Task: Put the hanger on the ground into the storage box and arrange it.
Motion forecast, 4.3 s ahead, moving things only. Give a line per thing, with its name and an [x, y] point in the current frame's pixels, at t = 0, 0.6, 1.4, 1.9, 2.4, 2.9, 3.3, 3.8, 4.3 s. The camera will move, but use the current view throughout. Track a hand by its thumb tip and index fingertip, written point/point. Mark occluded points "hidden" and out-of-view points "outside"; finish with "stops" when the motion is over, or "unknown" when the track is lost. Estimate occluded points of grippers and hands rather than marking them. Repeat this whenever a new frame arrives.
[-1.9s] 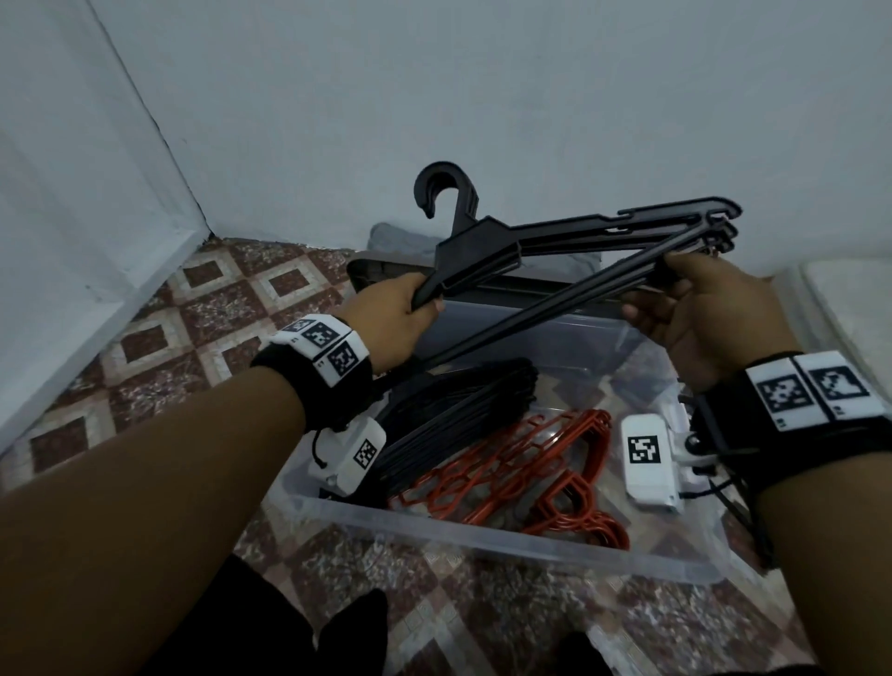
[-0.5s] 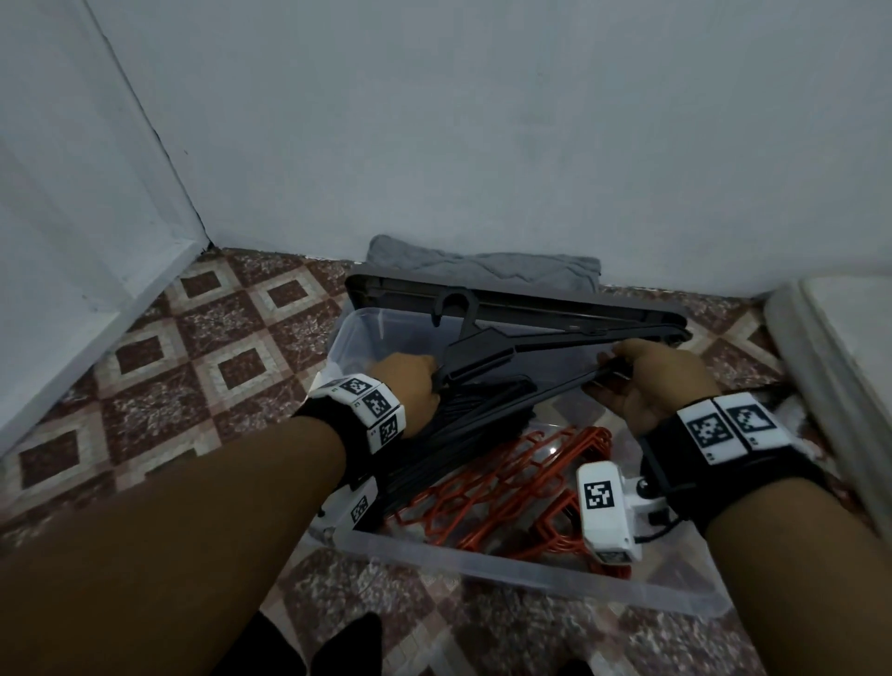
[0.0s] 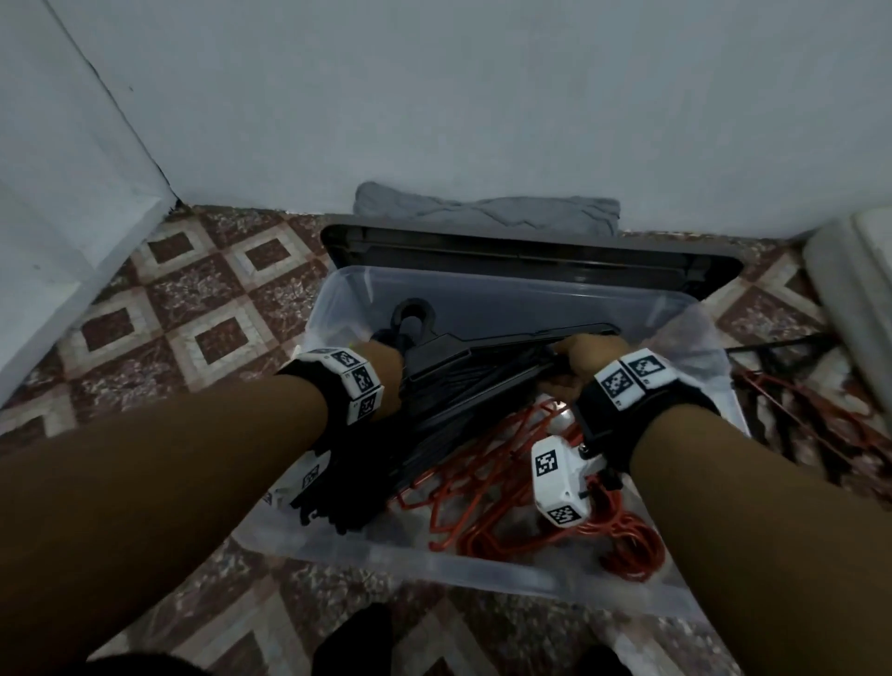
bunch of black hangers: [449, 390] [432, 397] [471, 416] stops
red plastic hanger: hidden hidden [525, 474] [502, 427] [551, 292] [623, 294] [671, 285] [750, 264] [725, 253]
red plastic hanger: hidden hidden hidden hidden hidden hidden hidden [559, 418] [549, 340]
right hand: [548, 343]/[553, 340] [487, 366]/[484, 370] [713, 230]/[682, 246] [699, 253]/[688, 272] [594, 412]/[584, 385] [808, 266]/[761, 255] [812, 252]/[776, 233] [884, 228]/[851, 208] outside/[881, 183]

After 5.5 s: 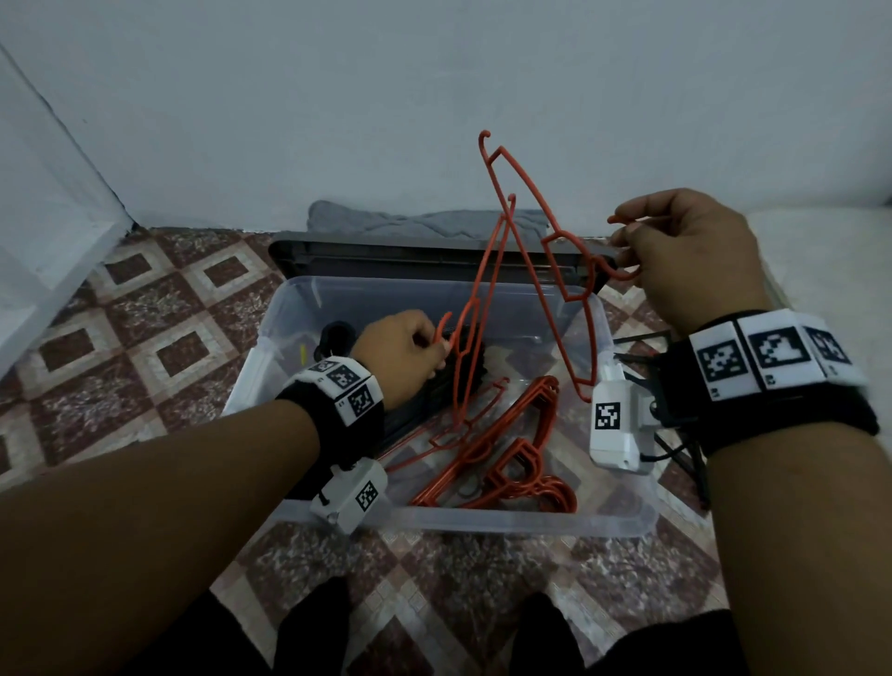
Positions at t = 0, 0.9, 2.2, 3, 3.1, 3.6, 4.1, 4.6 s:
red plastic hanger: [551, 258] [491, 367] [521, 306] [548, 280] [553, 270] [492, 330] [500, 369] [467, 347]
red plastic hanger: [474, 318] [464, 419] [526, 318] [545, 297] [547, 290] [492, 350] [500, 381] [468, 357]
red plastic hanger: [439, 440] hidden [499, 398] [444, 369] [449, 349] [466, 411] [497, 408] [460, 370]
left hand: [448, 343]/[438, 349] [481, 307]/[492, 298] [480, 451]/[494, 432] [449, 269]/[464, 267] [439, 244]/[458, 251] [468, 317]/[470, 319] [477, 301]/[477, 268] [456, 444]/[422, 449]
right hand: [635, 230]/[617, 213] [504, 284]/[481, 280] [554, 264]/[541, 241] [623, 213]/[606, 196] [625, 207]/[616, 185] [495, 294]/[486, 272] [492, 330]/[470, 289] [519, 280]/[494, 264]

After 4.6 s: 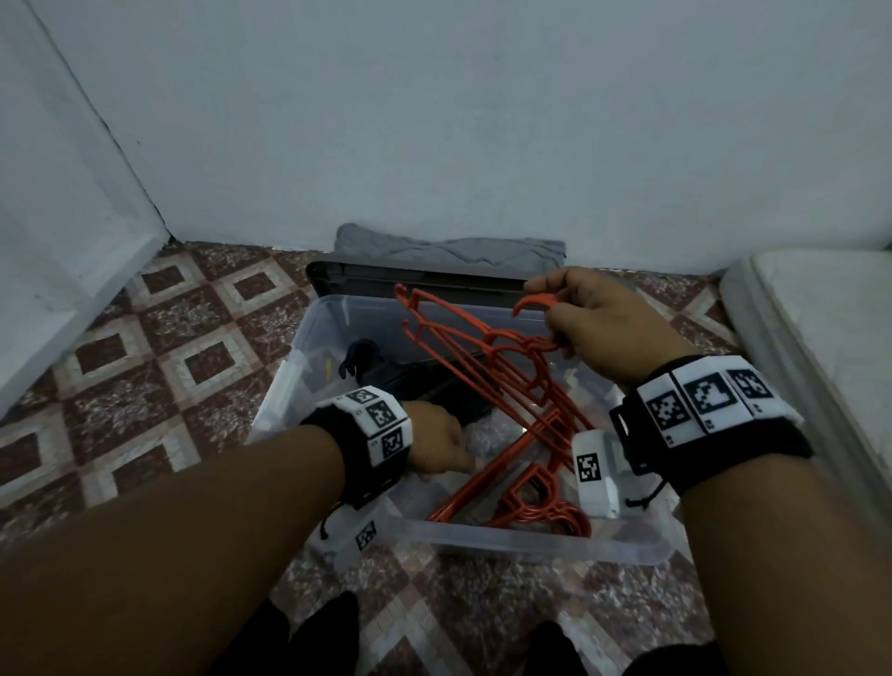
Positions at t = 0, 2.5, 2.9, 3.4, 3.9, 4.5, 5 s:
red plastic hanger: [499, 369] [482, 333] [494, 383] [510, 459] [509, 485] [503, 492] [504, 492]
red plastic hanger: [499, 379] [489, 340] [501, 386] [514, 457] [515, 477] [511, 485] [512, 485]
red plastic hanger: [502, 390] [491, 345] [504, 392] [513, 464] [514, 480] [510, 488] [511, 488]
left hand: [482, 462]/[446, 465] [453, 317]/[458, 332] [453, 388]/[447, 386] [480, 446]/[482, 443] [505, 474]/[494, 459] [512, 466]/[491, 456] [514, 474]/[495, 461]
right hand: [550, 309]/[528, 294] [602, 341]/[581, 344] [558, 397]/[567, 412] [547, 457]/[554, 456] [568, 417]/[566, 406] [550, 438]/[555, 425] [553, 436]/[559, 427]

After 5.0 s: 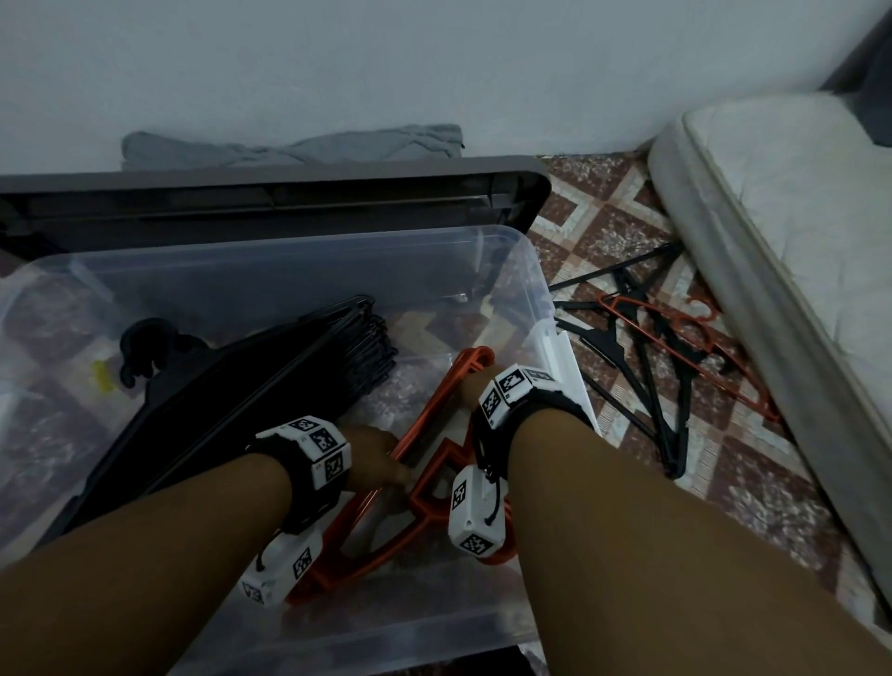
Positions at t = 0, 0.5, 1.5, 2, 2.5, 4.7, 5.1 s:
red plastic hanger: [690, 342] [690, 342] [690, 342] [690, 342] [706, 404] [702, 482] [707, 483]
black plastic hanger: hidden hidden hidden [732, 359] [775, 432] [723, 487] [755, 498]
black plastic hanger: [630, 300] [630, 300] [630, 300] [630, 300] [640, 364] [631, 458] [659, 468]
black plastic hanger: [606, 362] [606, 362] [606, 362] [606, 362] [629, 427] hidden hidden
left hand: [416, 469]/[395, 447] [410, 417]/[393, 390] [785, 281]/[749, 246] [717, 264]/[697, 241] [706, 316]/[686, 294] unknown
right hand: [466, 399]/[475, 382] [463, 321]/[458, 337] [696, 417]/[711, 411] [646, 456]/[645, 420] [675, 511]/[675, 487] [684, 543]/[704, 517] [687, 550]/[703, 535]

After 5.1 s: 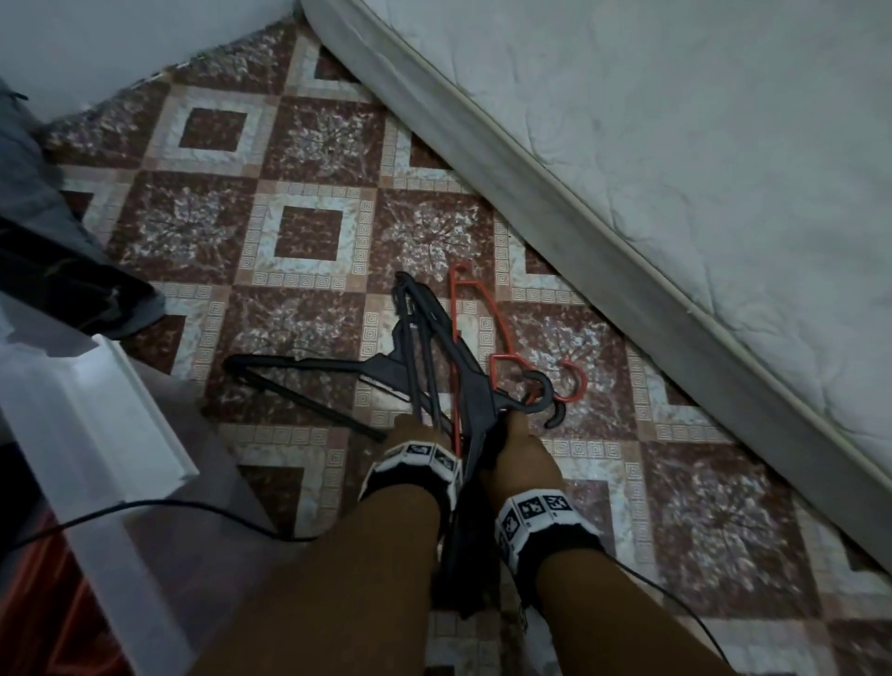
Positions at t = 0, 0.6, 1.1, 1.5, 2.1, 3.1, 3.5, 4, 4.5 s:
red plastic hanger: [485, 369] [504, 395] [483, 294] hidden hidden hidden hidden hidden hidden
black plastic hanger: [467, 397] [467, 413] [482, 244] hidden hidden hidden hidden hidden hidden
black plastic hanger: [432, 383] [412, 395] [385, 188] hidden hidden hidden hidden hidden hidden
black plastic hanger: hidden [399, 380] [407, 236] hidden hidden outside hidden hidden hidden
right hand: [492, 449]/[504, 422] [492, 471]/[536, 405] [496, 411]/[523, 333] unknown

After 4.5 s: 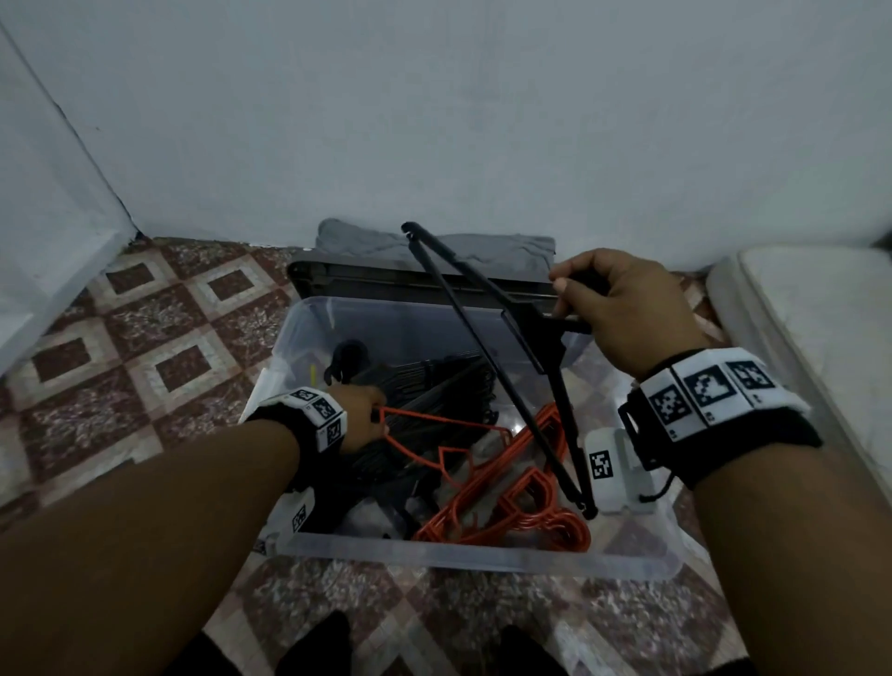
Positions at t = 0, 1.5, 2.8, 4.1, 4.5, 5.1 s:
black plastic hanger: [519, 348] [544, 357] [507, 361] [556, 361] [553, 362] [564, 353]
black plastic hanger: hidden [375, 448] [454, 363] [549, 371] [546, 372] [557, 363]
black plastic hanger: hidden hidden hidden [381, 453] [383, 461] [432, 384]
left hand: [388, 426]/[380, 406] [382, 379]/[384, 378] [300, 259]/[306, 279] [367, 371]/[342, 375] [352, 451]/[338, 449] [438, 286]/[432, 291]
right hand: [561, 279]/[554, 278] [569, 274]/[561, 273] [549, 268]/[519, 282] [552, 290]/[551, 294] [564, 282]/[562, 284] [581, 273]/[576, 274]

